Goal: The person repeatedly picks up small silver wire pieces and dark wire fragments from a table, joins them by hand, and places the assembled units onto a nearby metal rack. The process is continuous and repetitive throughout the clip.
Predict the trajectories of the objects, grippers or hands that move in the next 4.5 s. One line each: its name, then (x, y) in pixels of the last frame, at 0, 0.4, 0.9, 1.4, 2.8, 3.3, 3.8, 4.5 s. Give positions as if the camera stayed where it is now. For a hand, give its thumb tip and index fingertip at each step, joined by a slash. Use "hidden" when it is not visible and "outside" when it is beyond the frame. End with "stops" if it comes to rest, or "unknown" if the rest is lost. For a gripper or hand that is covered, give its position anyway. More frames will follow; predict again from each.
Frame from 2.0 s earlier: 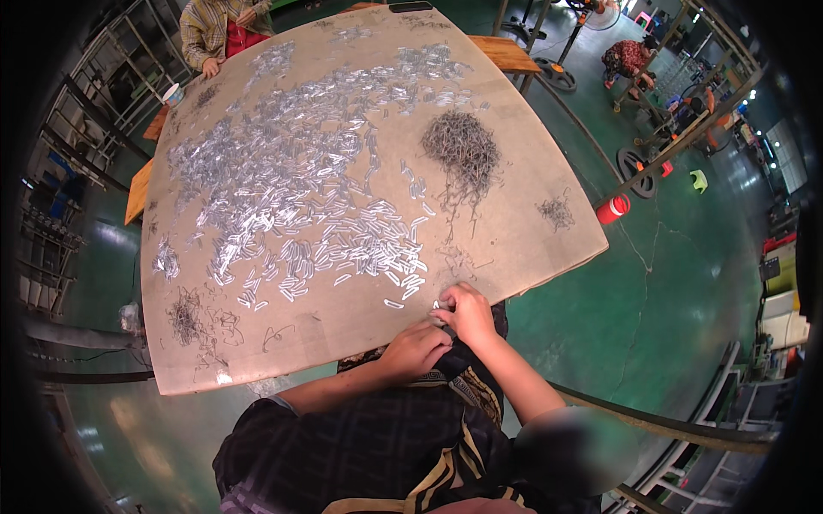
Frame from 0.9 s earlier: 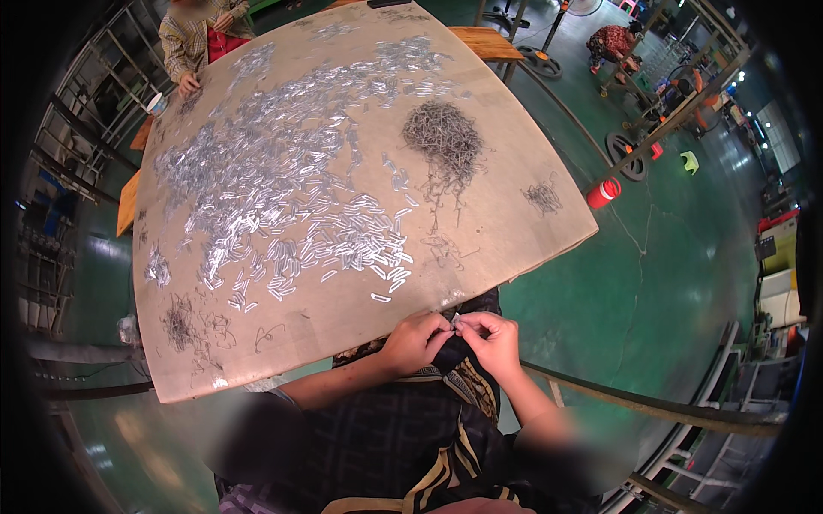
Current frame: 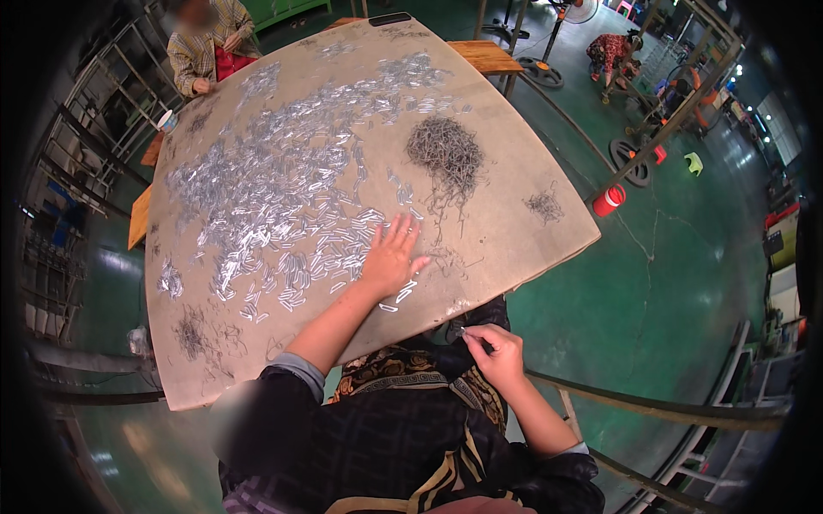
left hand: (425, 260)/(415, 225) (428, 275)/(432, 260) (406, 236)/(416, 221) (398, 211)/(404, 202) (447, 257)/(444, 253) (441, 293)/(439, 287) (444, 335)/(443, 329) (446, 350)/(444, 346)
right hand: (467, 336)/(467, 330) (463, 338)/(463, 331) (463, 340)/(464, 335) (463, 339)/(464, 333) (457, 344)/(459, 337) (456, 339)/(458, 334) (455, 342)/(457, 338) (437, 276)/(437, 269)

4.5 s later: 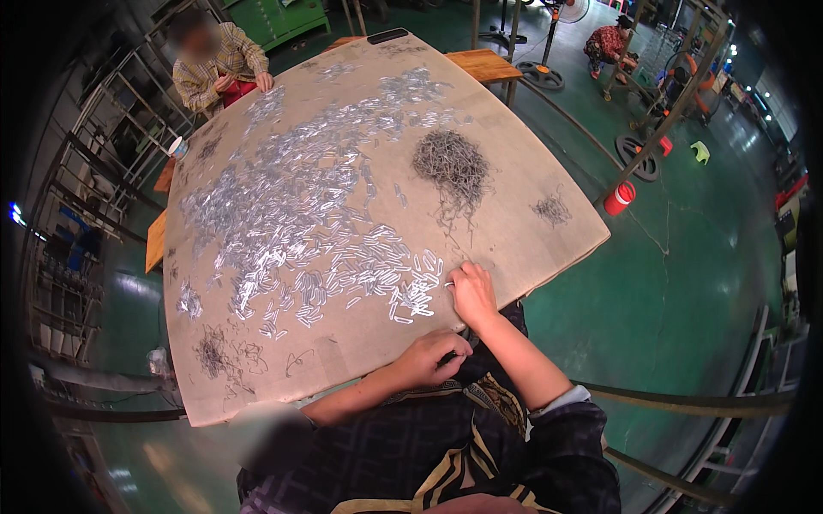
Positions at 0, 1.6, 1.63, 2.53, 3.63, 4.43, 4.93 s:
silver oblong link: hidden hidden hidden hidden (428, 309) (464, 308) (471, 332)
left hand: (462, 358)/(460, 354) (457, 284)/(455, 280) (457, 284)/(455, 281) (466, 334)/(465, 331) (458, 354)/(456, 352) (462, 344)/(461, 339) (468, 345)/(465, 339)
right hand: (451, 287)/(450, 280) (479, 339)/(482, 328) (479, 339)/(483, 328) (476, 341)/(480, 319) (431, 319)/(436, 315) (468, 312)/(465, 310) (478, 337)/(477, 330)

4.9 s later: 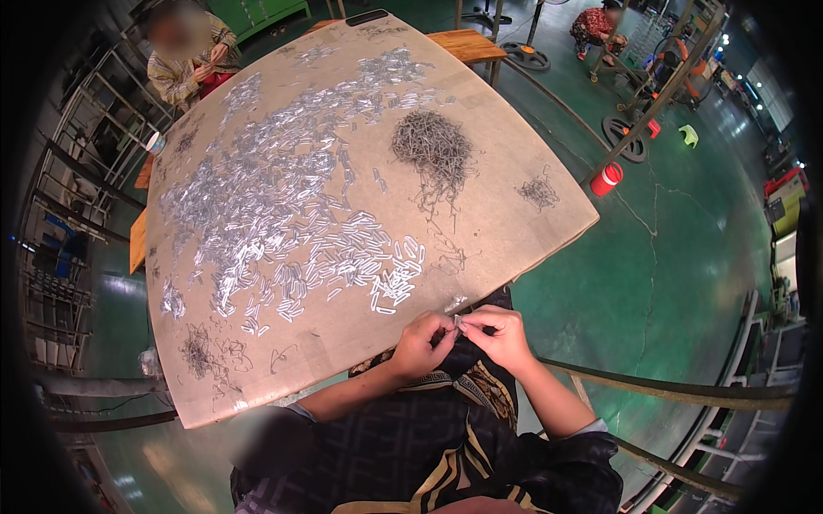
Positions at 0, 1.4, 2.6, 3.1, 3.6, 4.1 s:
silver oblong link: hidden hidden (432, 290) (432, 290) (438, 284) (459, 319)
left hand: (453, 334)/(450, 329) (438, 275)/(435, 271) (446, 330)/(445, 323) (450, 341)/(451, 338) (453, 343)/(452, 335) (453, 333)/(450, 329)
right hand: (463, 327)/(462, 320) (467, 331)/(469, 326) (459, 335)/(461, 329) (448, 307)/(447, 298) (444, 291)/(446, 288) (464, 323)/(464, 316)

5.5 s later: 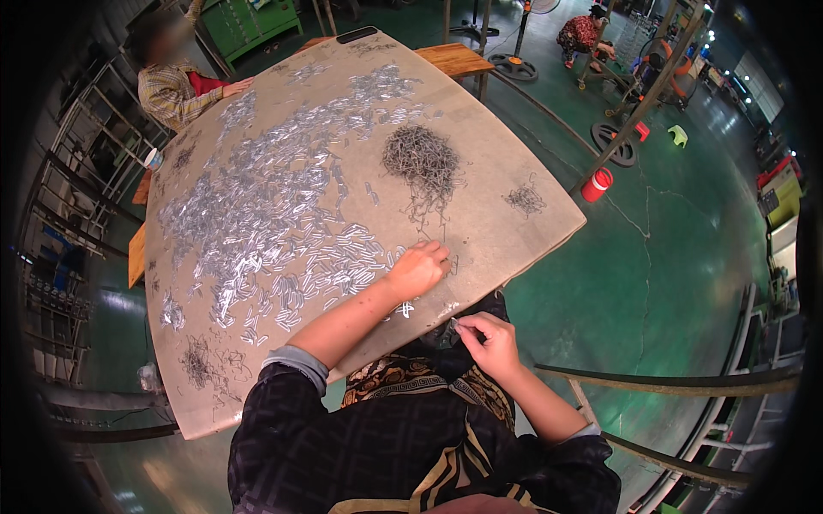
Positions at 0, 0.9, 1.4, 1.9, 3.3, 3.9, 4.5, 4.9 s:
silver oblong link: hidden hidden hidden hidden hidden (424, 283) (420, 277) (443, 302)
left hand: (439, 272)/(438, 269) (434, 261)/(441, 258) (436, 276)/(440, 269) (439, 289)/(440, 285) (439, 342)/(439, 337) (442, 348)/(442, 346) (444, 350)/(444, 345) (443, 335)/(440, 332)
right hand: (459, 329)/(460, 323) (454, 332)/(456, 326) (452, 332)/(454, 326) (456, 330)/(458, 325) (447, 312)/(453, 311) (423, 292)/(430, 285) (421, 291)/(427, 282) (446, 309)/(446, 306)

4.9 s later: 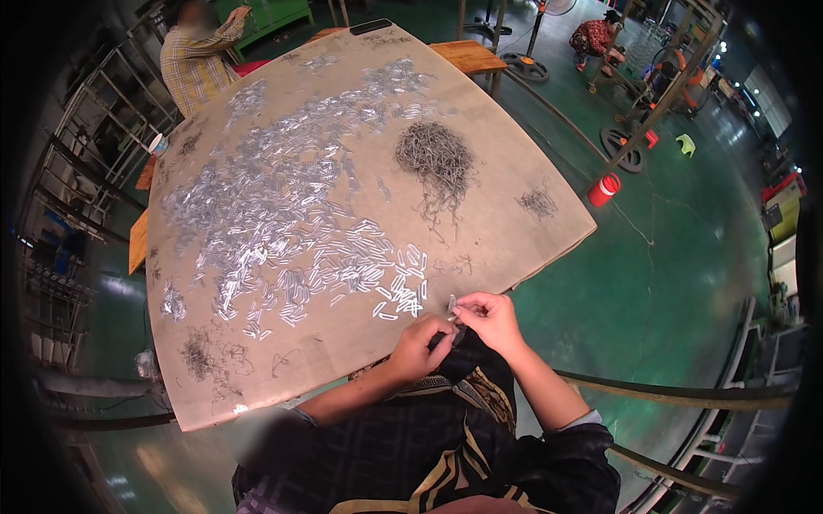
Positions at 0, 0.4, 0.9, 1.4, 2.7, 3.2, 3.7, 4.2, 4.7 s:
silver oblong link: (423, 289) (423, 289) (423, 289) (423, 289) (423, 289) (420, 287) (416, 286) (430, 285) (458, 311)
silver oblong link: (453, 303) (459, 322) hidden hidden hidden hidden hidden hidden hidden
left hand: (451, 337)/(448, 333) (453, 337)/(449, 332) (428, 246)/(425, 244) (438, 248)/(437, 246) (446, 344)/(445, 340) (445, 344)/(445, 340) (444, 349)/(446, 345) (447, 352)/(445, 347) (454, 338)/(452, 331)
right hand: (455, 310)/(455, 307) (466, 328)/(466, 321) (466, 335)/(468, 329) (464, 333)/(466, 327) (431, 304)/(436, 292) (417, 297)/(422, 290) (422, 304)/(422, 296) (441, 298)/(440, 292) (462, 318)/(460, 303)

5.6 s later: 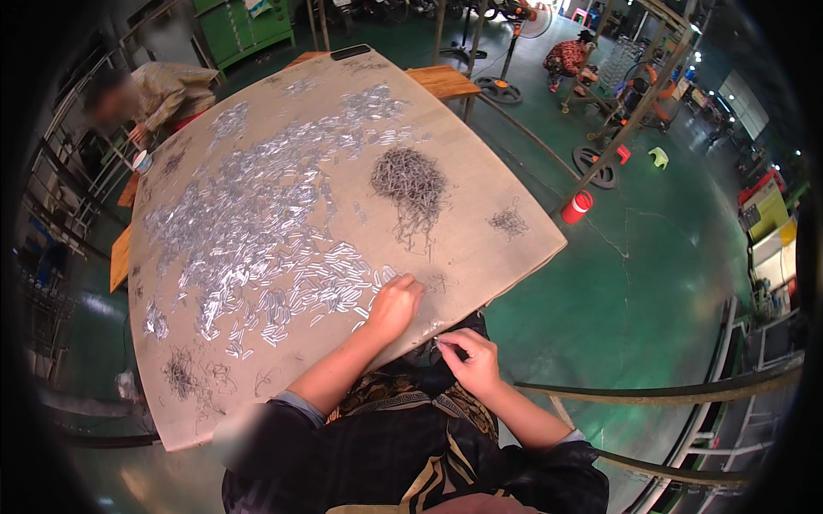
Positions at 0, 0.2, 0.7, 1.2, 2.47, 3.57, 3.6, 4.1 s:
silver oblong link: hidden hidden hidden hidden (399, 308) (435, 334) (435, 334) (440, 338)
left hand: (418, 296)/(419, 291) (419, 290)/(419, 285) (419, 277)/(419, 275) (430, 329)/(431, 328) (425, 360)/(427, 357) (427, 343)/(425, 339) stops
right hand: (442, 345)/(442, 338) (444, 344)/(444, 336) (444, 340)/(445, 333) (442, 342)/(447, 323) (406, 319)/(408, 312) (439, 340)/(438, 331) (437, 341)/(437, 331) (444, 344)/(445, 336)

